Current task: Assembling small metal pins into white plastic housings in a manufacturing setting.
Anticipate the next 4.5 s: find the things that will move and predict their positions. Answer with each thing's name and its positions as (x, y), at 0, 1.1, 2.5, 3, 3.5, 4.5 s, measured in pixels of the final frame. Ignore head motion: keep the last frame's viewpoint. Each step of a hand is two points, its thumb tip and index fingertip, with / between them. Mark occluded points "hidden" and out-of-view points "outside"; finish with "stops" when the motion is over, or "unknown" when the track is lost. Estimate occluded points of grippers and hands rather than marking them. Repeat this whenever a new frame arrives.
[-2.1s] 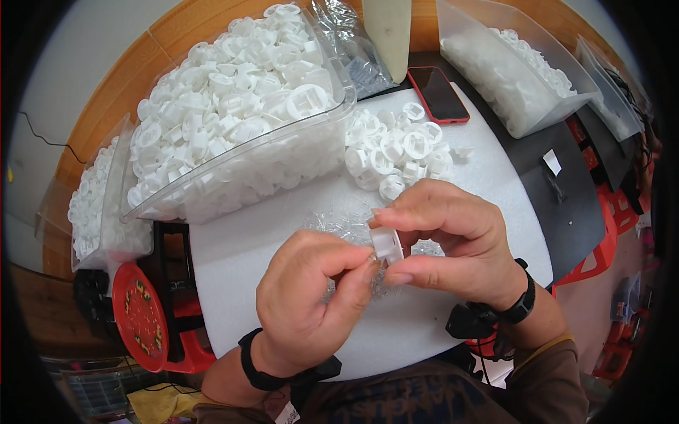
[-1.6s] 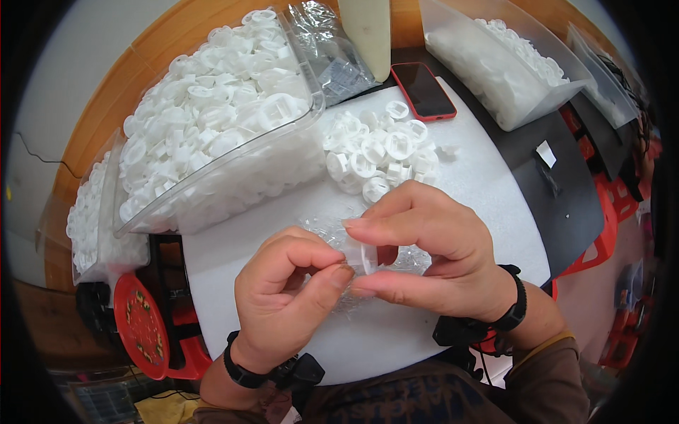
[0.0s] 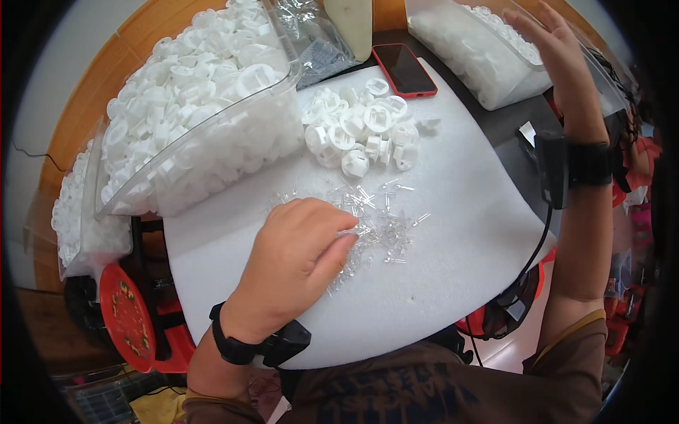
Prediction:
white plastic housing: (404, 157) (404, 157) (397, 166) (400, 169) (386, 177) (400, 186)
left hand: (341, 238)/(347, 224) (405, 277)/(411, 265) (365, 202)/(367, 184) (356, 205)/(364, 190) (350, 195)/(364, 193) (341, 203)/(357, 195)
right hand: (510, 14)/outside (411, 139)/(400, 125) (408, 170)/(393, 153) (414, 170)/(397, 137) (403, 189)/(380, 164) (407, 221)/(399, 187)

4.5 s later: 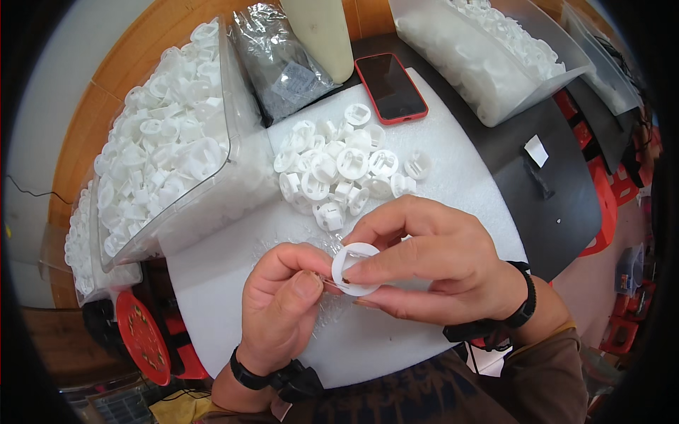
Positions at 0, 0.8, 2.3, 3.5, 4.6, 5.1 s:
small metal pin: (329, 282) (332, 283) (353, 307) (350, 301) (354, 295) (351, 283)
left hand: (302, 279)/(323, 264) (303, 284)/(321, 272) (347, 320)/(338, 303) (340, 311)/(335, 298) (344, 305)/(336, 290) (341, 290)/(331, 282)
right hand: (372, 293)/(357, 270) (382, 273)/(340, 234) (394, 291)/(354, 248) (389, 297)/(346, 253) (389, 290)/(347, 250) (382, 294)/(352, 242)

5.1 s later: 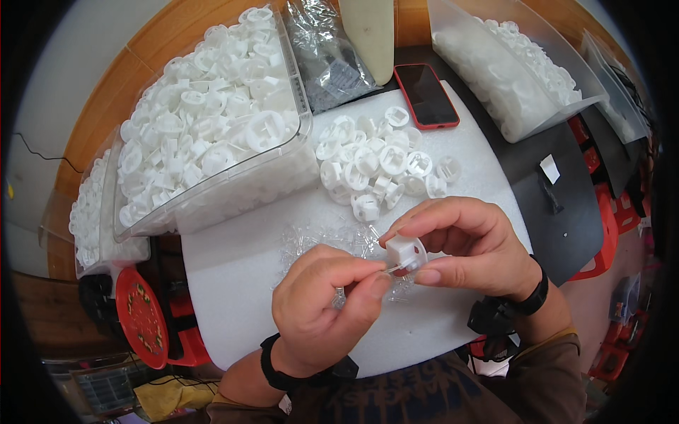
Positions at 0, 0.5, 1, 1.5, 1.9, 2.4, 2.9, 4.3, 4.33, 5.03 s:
white plastic housing: (405, 254) (402, 252) (401, 246) (379, 257) (423, 226) (438, 234) (413, 263) (449, 212) (469, 182) hidden
left hand: (381, 275)/(377, 265) (375, 280)/(374, 269) (373, 272)/(371, 262) (366, 271)/(360, 267) (398, 251)/(392, 246) (409, 259)/(399, 259) (388, 277)/(384, 271) (387, 264)/(388, 236) (385, 267)/(384, 235) (267, 332)/(262, 321)
right hand: (422, 279)/(400, 228) (420, 273)/(394, 225) (418, 268)/(397, 225) (399, 286)/(375, 245) (434, 254)/(420, 204) (449, 265)/(437, 214) (422, 296)/(404, 238) (436, 241)/(438, 188) (474, 196)/(467, 149) (436, 370)/(432, 372)

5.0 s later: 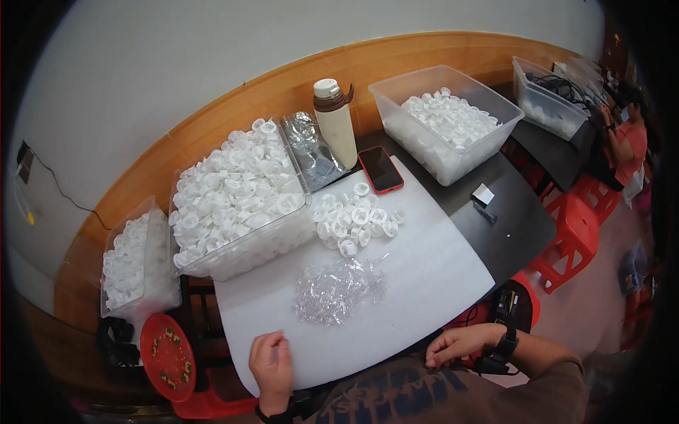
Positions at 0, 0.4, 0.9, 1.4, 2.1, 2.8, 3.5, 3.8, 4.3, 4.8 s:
left hand: (289, 345)/(285, 336) (279, 343)/(266, 332) (271, 338)/(267, 334) (262, 340)/(260, 337) (265, 342)/(262, 341) (268, 339)/(263, 336) (287, 352)/(264, 335) (286, 351)/(262, 333) (281, 345)/(262, 325) (272, 288)/(274, 281)
right hand: (429, 364)/(429, 371) (385, 345)/(378, 333) unknown

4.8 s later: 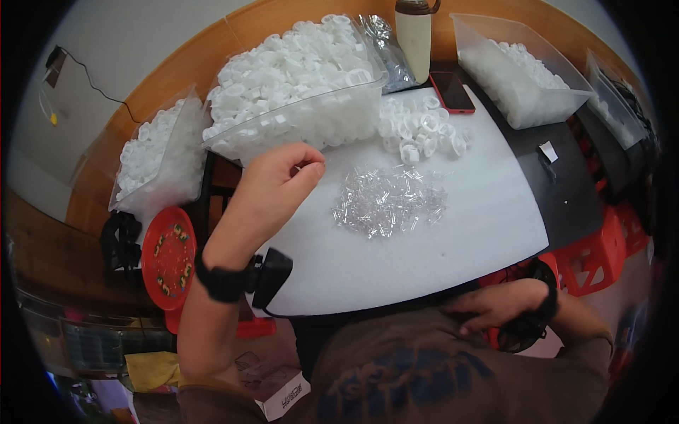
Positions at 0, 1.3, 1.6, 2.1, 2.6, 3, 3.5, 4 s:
white plastic housing: (458, 145) (454, 157) (460, 158) (436, 131) (420, 139) (423, 147) (432, 138) (430, 141)
small metal pin: hidden hidden hidden (429, 129) (408, 142) (409, 144) (411, 153) (415, 152)
left hand: (315, 171)/(318, 167) (355, 221)/(355, 220) (415, 184)/(413, 175) (412, 128)/(418, 131) (397, 146)/(406, 138) (397, 149)/(406, 141) (398, 162)/(398, 147) (403, 164)/(403, 143)
right hand: (460, 327)/(447, 310) (459, 170)/(453, 154) (461, 171)/(456, 157) (442, 119)/(437, 123) (439, 134)/(417, 132) (439, 151)/(411, 129) (450, 127)/(416, 130) (448, 132)/(414, 133)

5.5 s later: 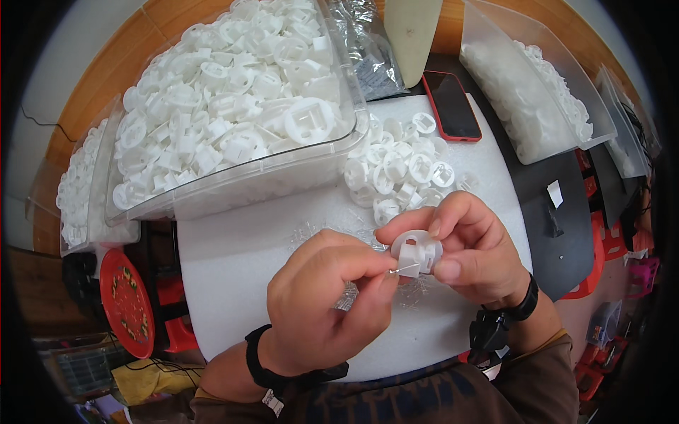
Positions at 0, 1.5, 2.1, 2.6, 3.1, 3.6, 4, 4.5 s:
white plastic housing: (416, 253) (425, 250) (413, 257) (415, 264) (438, 312) (469, 315) (501, 303) (504, 299)
small metal pin: (403, 268) (402, 263) (398, 262) (395, 266) (409, 307) hidden hidden hidden
left hand: (383, 272)/(385, 261) (388, 272)/(383, 272) (390, 271)/(382, 262) (387, 273)/(386, 261) (397, 309)/(403, 298) (378, 328)/(378, 295) (359, 333)/(362, 321) (375, 345)/(379, 336)
right hand: (441, 275)/(432, 225) (426, 280)/(434, 277) (417, 287)/(419, 242) (421, 293)/(418, 240) (445, 337)/(445, 290) (458, 347)/(480, 254) (469, 332)/(533, 221) (480, 330)/(529, 221)

